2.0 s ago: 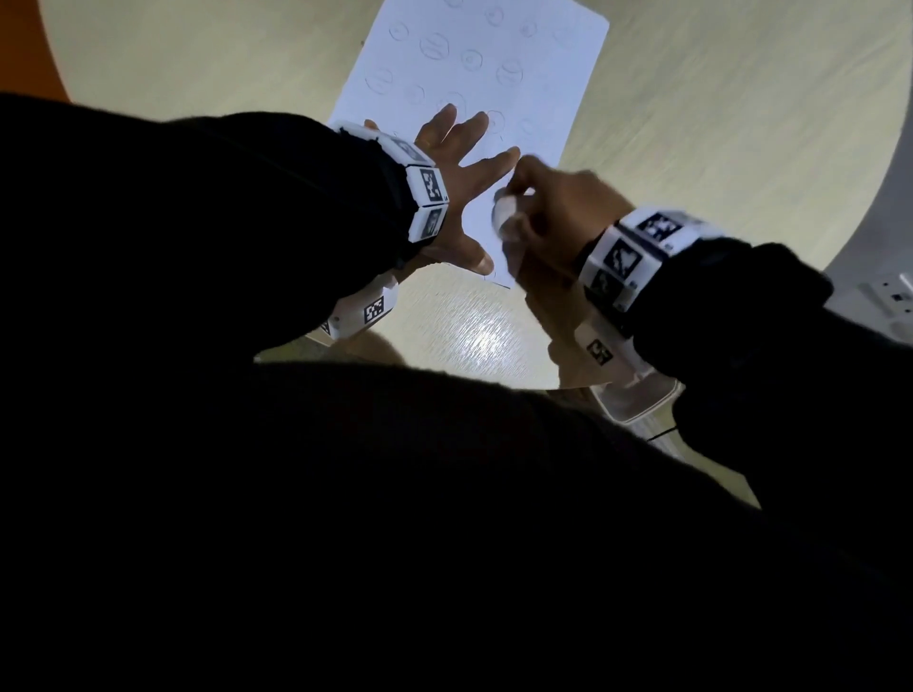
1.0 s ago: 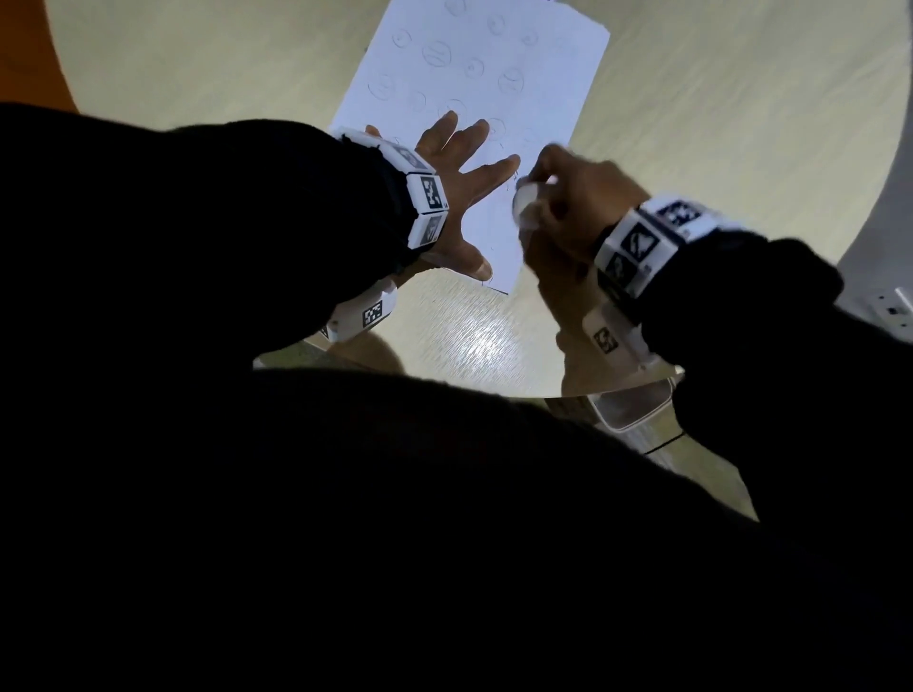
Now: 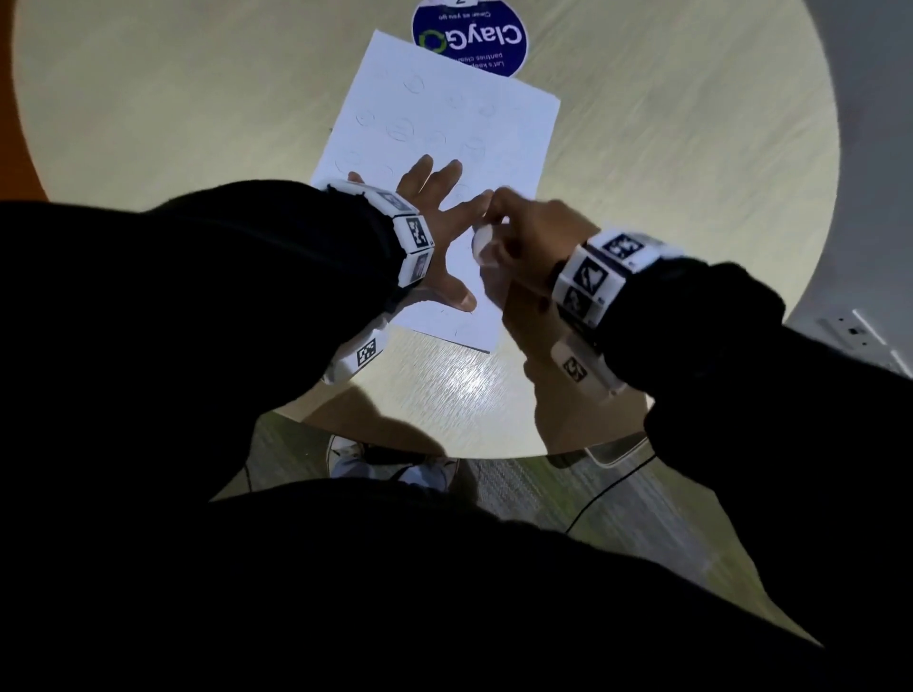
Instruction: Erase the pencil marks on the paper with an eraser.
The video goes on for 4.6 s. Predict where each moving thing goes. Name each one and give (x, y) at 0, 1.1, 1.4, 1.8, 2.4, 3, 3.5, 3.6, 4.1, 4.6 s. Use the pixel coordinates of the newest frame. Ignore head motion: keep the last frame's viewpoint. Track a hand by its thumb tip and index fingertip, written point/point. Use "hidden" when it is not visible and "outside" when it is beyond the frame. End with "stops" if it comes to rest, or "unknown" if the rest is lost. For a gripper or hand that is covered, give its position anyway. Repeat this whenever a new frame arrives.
white eraser: (484, 244) (502, 202) (489, 230) (495, 197) (493, 200) (494, 203) (500, 196) (505, 180) (500, 223) (516, 184)
left hand: (474, 304)/(485, 190) (475, 299)/(468, 176) stops
right hand: (490, 241)/(486, 217) (503, 196)/(508, 181) (491, 228)/(494, 209) (497, 197)/(503, 181) (493, 197)/(502, 179) (495, 195)/(504, 181) (504, 186)/(510, 173) (506, 176)/(514, 163) (504, 208)/(510, 193) (518, 177)/(523, 165)

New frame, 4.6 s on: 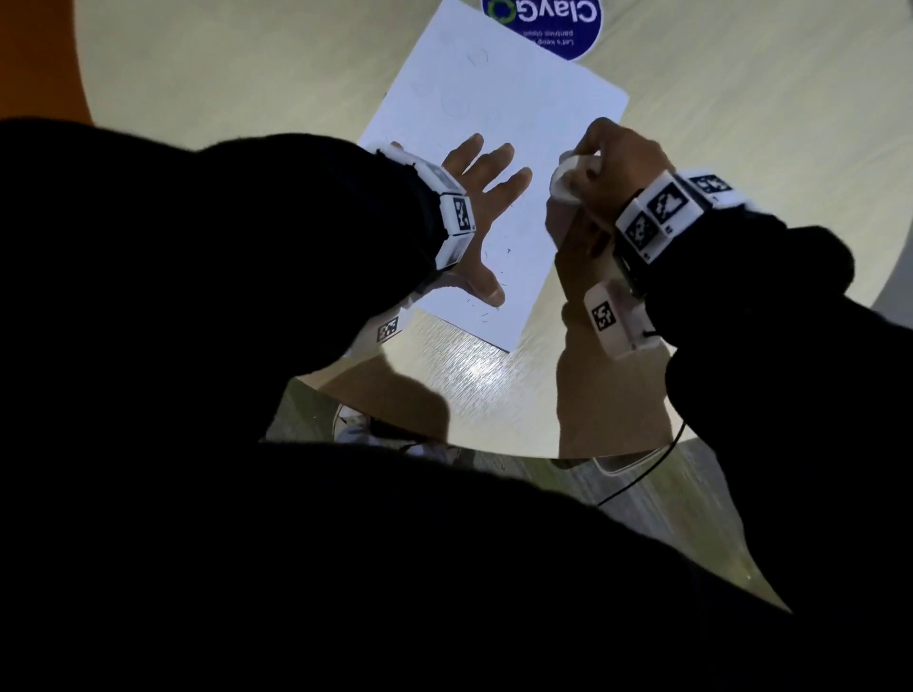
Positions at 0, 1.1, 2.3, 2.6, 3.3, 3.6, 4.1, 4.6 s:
white eraser: (566, 177) (544, 221) (523, 270) (530, 265) (533, 260) (538, 255) (550, 230) (541, 219)
right hand: (570, 170)/(577, 158) (540, 230)/(545, 214) (533, 258)/(534, 237) (537, 257)/(541, 238) (542, 250)/(546, 232) (546, 248)/(548, 230) (555, 224)/(559, 207) (548, 211)/(551, 198)

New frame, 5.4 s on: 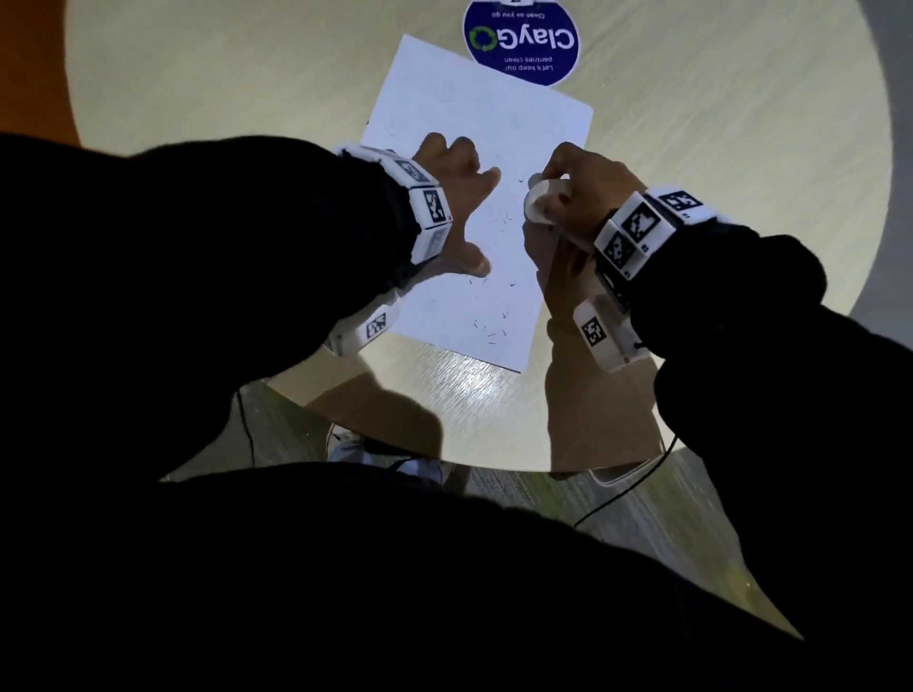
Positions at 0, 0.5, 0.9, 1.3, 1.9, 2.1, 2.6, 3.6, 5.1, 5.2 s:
white eraser: (541, 200) (516, 201) (509, 185) (503, 194) (504, 180) (495, 190) (485, 207) (487, 221) (505, 197) (505, 191)
left hand: (490, 272)/(486, 175) (490, 276)/(490, 160) (486, 273)/(481, 153) (482, 274)/(480, 153) (480, 274)/(477, 153) (480, 274)/(477, 152) (478, 274)/(472, 149) (478, 276)/(473, 151) (483, 280)/(480, 152) (482, 282)/(480, 155)
right hand: (545, 198)/(546, 183) (512, 197)/(516, 182) (506, 192)/(513, 179) (499, 198)/(501, 181) (500, 182)/(514, 171) (497, 184)/(511, 168) (492, 195)/(506, 178) (494, 214)/(510, 199) (503, 197)/(524, 185) (502, 200)/(524, 189)

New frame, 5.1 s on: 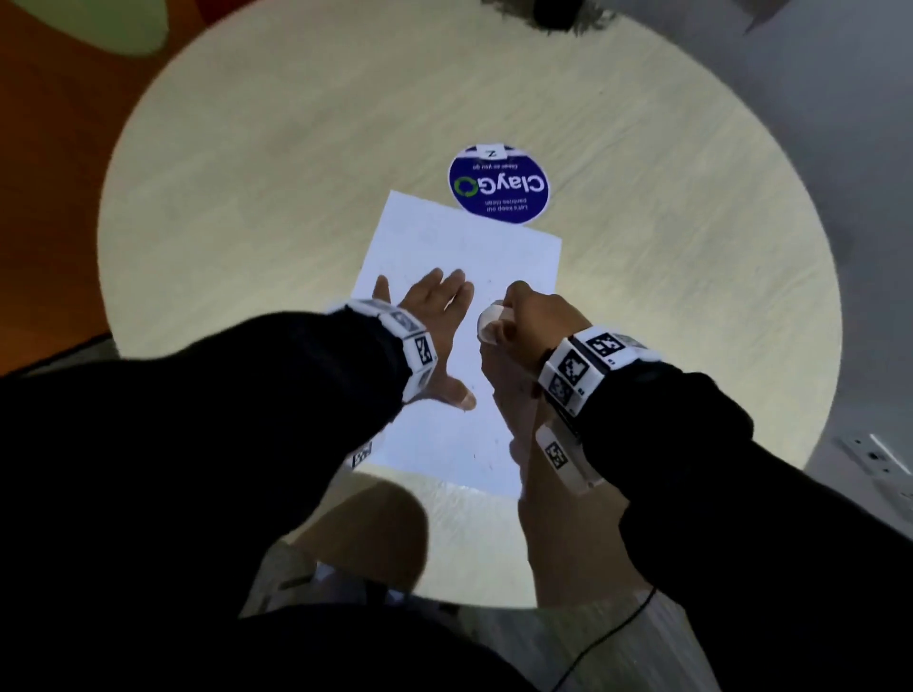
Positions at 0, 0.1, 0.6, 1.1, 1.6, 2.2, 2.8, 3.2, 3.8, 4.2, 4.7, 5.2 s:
white eraser: (492, 322) (492, 318) (490, 346) (497, 329) (491, 372) (494, 336) (494, 350) (486, 379) (462, 424) (467, 395) (479, 374) (475, 418)
white paper sheet with pencil marks: (449, 340) (449, 340) (449, 340) (449, 340) (445, 366) stops
left hand: (475, 399)/(467, 281) (475, 401)/(467, 284) (473, 403)/(467, 285) (471, 408)/(466, 292) (470, 429)/(466, 308) (472, 428)/(472, 308) (473, 429)/(467, 305) (458, 452)/(463, 334) stops
right hand: (490, 324)/(508, 310) (489, 327)/(509, 315) (490, 343)/(507, 332) (494, 330)/(514, 321) (492, 372)/(511, 362) (486, 348)/(505, 338) (490, 361)/(509, 347) (485, 382)/(503, 371) (479, 393)/(492, 398) (472, 380)/(491, 375) (481, 379)/(497, 370) (485, 419)/(497, 401)

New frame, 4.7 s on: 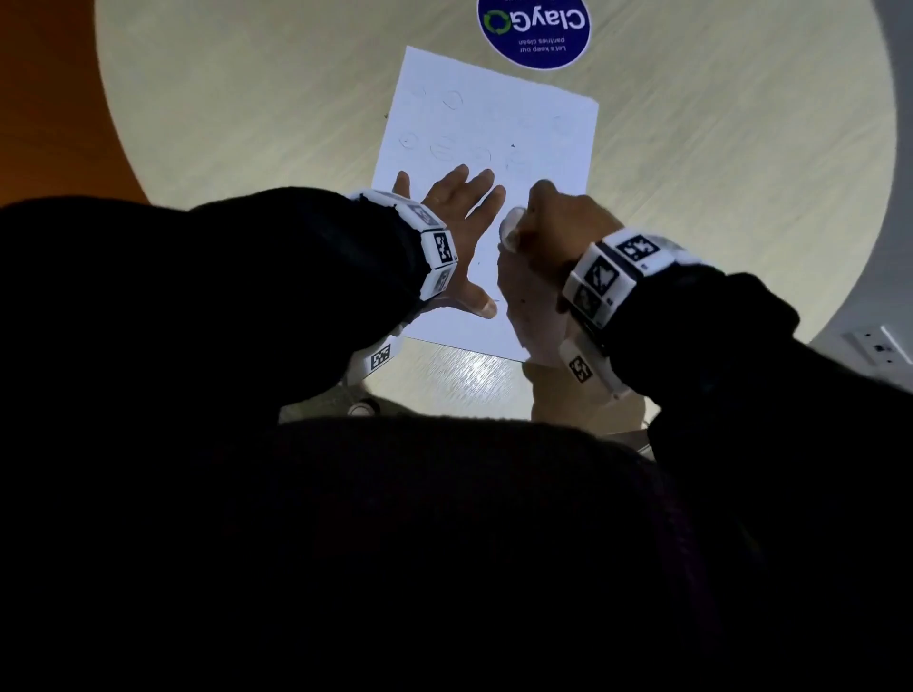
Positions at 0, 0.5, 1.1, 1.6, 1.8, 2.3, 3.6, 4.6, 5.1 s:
white eraser: (514, 228) (508, 274) (522, 225) (518, 273) (522, 226) (518, 244) (526, 228) (521, 266) (525, 228)
right hand: (516, 232)/(532, 225) (519, 272)/(530, 257) (523, 235)/(543, 225) (520, 276)/(540, 261) (524, 222)/(543, 216) (517, 254)/(534, 240) (526, 228)/(545, 218) (522, 264)/(541, 247) (524, 228)/(545, 218)

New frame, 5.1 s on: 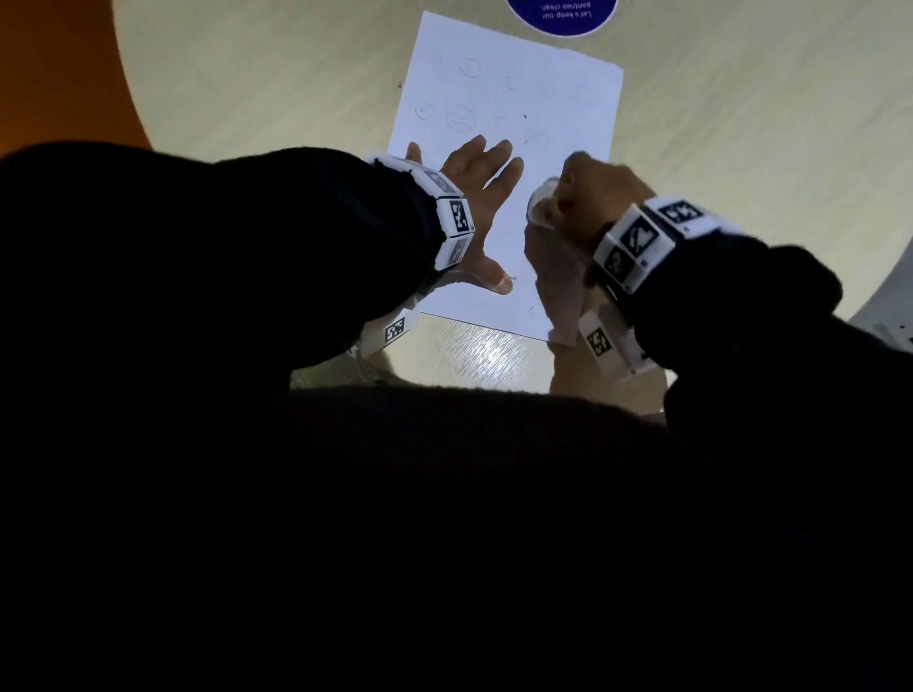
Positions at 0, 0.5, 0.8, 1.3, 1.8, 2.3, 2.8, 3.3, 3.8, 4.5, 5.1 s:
white eraser: (542, 203) (533, 200) (532, 200) (481, 217) (473, 213) (489, 184) (482, 233) (490, 181) (499, 161) (501, 191) (489, 218)
left hand: (514, 282)/(513, 156) (507, 274)/(503, 149) (473, 252)/(466, 132) (471, 259)/(470, 136) (470, 262)/(472, 137) (473, 268)/(477, 138) (468, 265)/(469, 136) (473, 273)/(469, 140) (469, 269)/(469, 139) (475, 264)/(472, 141) (479, 273)/(477, 148)
right hand: (541, 203)/(564, 193) (537, 192)/(557, 183) (535, 199)/(551, 188) (484, 211)/(503, 211) (478, 197)/(497, 192) (490, 179)/(508, 174) (486, 223)/(505, 210) (489, 177)/(510, 168) (496, 164)/(517, 157) (503, 196)/(525, 179) (496, 230)/(514, 216)

